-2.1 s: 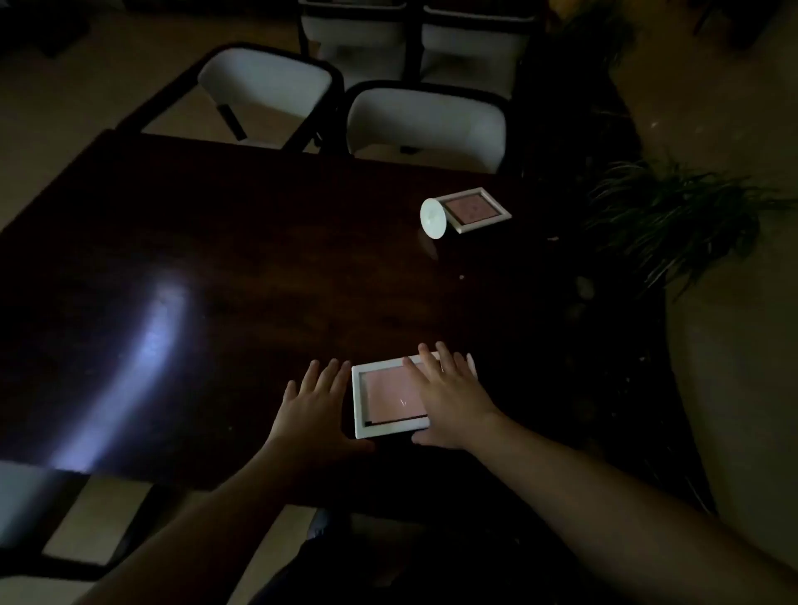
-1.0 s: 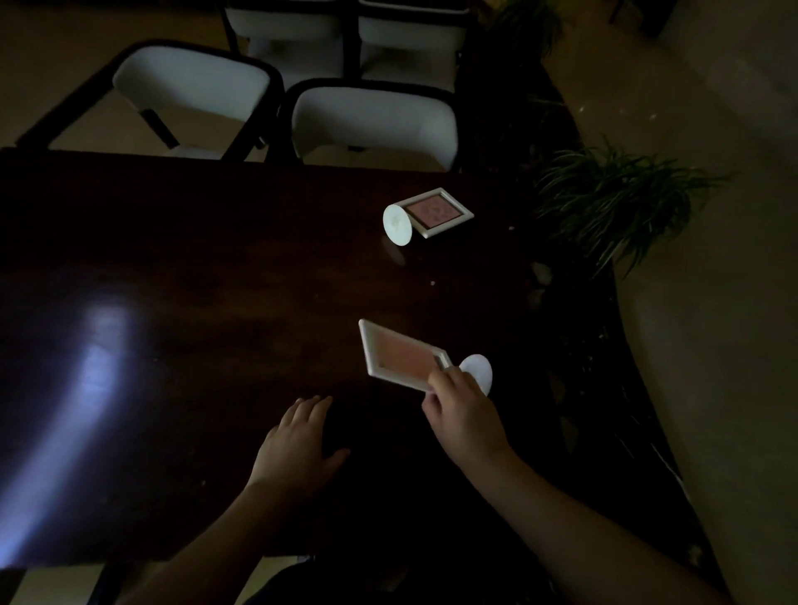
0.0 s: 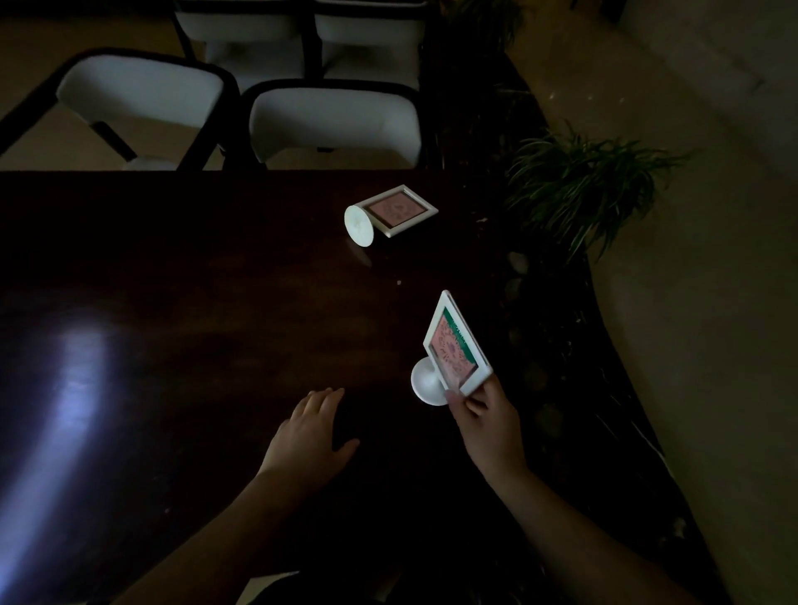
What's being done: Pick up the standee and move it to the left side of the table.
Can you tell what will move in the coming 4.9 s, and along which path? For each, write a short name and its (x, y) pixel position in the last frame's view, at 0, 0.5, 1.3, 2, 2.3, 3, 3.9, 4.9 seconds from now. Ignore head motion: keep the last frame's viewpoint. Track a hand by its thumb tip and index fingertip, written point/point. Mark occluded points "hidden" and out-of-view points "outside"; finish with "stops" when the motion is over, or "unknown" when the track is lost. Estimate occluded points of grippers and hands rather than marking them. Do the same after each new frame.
white standee with pink and green card: (451, 353) (450, 355) (447, 353) (401, 368) (339, 388) (135, 457) outside outside
left hand: (362, 437)/(343, 379) (424, 441)/(419, 377) (445, 446)/(429, 387) (404, 469)/(383, 406) (350, 492)/(328, 428) (153, 573)/(138, 497) (41, 492)/(23, 440) outside
right hand: (447, 398)/(460, 372) (473, 432)/(457, 394) (467, 432)/(447, 386) (426, 446)/(401, 401) (373, 468)/(345, 422) (188, 542)/(163, 488) (72, 466)/(52, 430) outside

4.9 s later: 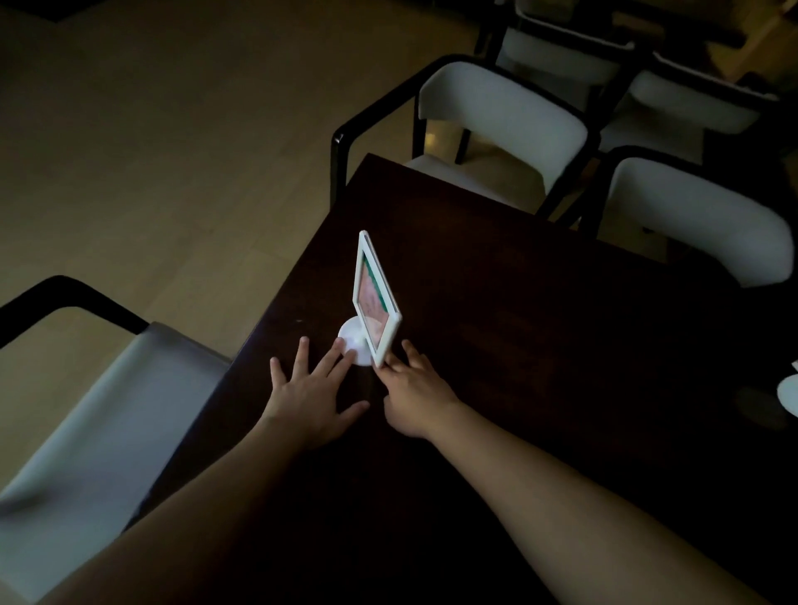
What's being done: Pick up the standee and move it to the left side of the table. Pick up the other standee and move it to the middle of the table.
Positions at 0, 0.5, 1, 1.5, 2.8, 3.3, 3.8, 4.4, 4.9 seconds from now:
white standee with pink and green card: (372, 306) (339, 280) (322, 283) stops
white standee with pink card: (790, 389) (790, 389) (790, 389) (790, 389) (790, 389) outside (776, 374) (750, 362) (732, 385)
left hand: (368, 402)/(351, 347) (339, 376)/(320, 323) (343, 393)/(327, 337) (510, 506)/(483, 413) outside outside outside outside outside
right hand: (387, 391)/(374, 350) (356, 369)/(343, 327) (384, 389)/(373, 345) (533, 513)/(546, 448) outside outside outside outside outside

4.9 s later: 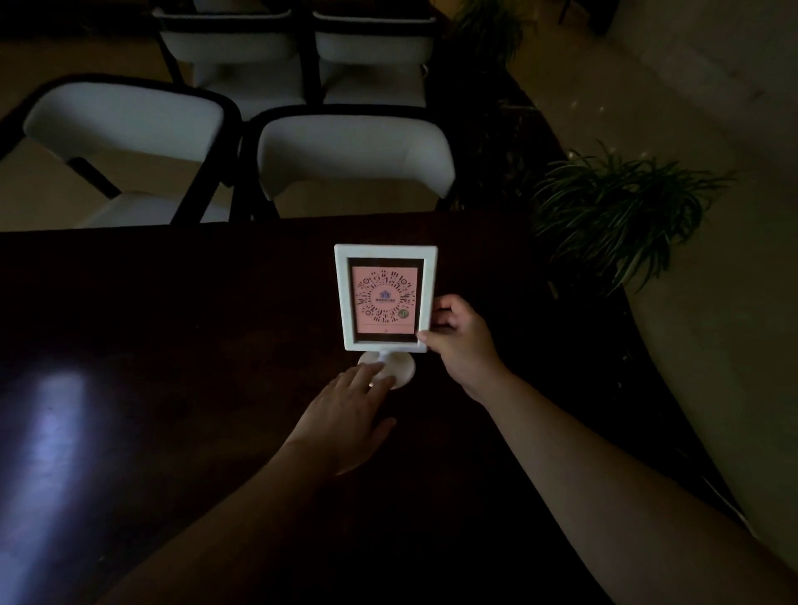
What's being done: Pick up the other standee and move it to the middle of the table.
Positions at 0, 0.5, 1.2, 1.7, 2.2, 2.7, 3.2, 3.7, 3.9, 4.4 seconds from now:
white standee with pink card: (385, 307) (391, 341) (386, 340) (354, 356) (280, 402) (143, 488) (46, 492) outside outside outside
left hand: (394, 420)/(392, 372) (392, 442)/(386, 390) (411, 443)/(379, 382) (382, 456)/(354, 404) (277, 551)/(257, 471) outside/(96, 575) outside/(9, 572) outside outside outside
right hand: (422, 339)/(425, 312) (422, 372)/(428, 351) (427, 424)/(402, 382) (384, 449)/(380, 401) (290, 523)/(287, 465) outside/(132, 563) outside/(50, 554) outside outside outside

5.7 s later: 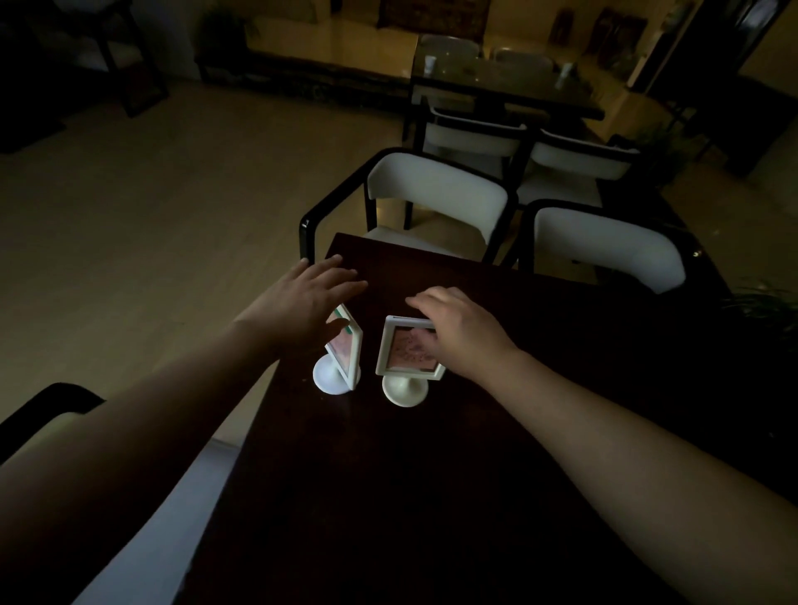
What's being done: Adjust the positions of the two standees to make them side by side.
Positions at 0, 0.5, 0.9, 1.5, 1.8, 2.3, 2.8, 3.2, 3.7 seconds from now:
left hand: (347, 320)/(366, 276) (335, 313)/(355, 303) (342, 312)/(358, 303) (347, 310)/(357, 300) (347, 310)/(357, 301) (344, 316)/(360, 295) (347, 308)/(364, 298) stops
right hand: (415, 329)/(408, 295) (421, 320)/(417, 318) (424, 322)/(417, 322) (427, 321)/(419, 320) (428, 323)/(420, 318) (427, 325)/(419, 310) (429, 332)/(423, 323) stops

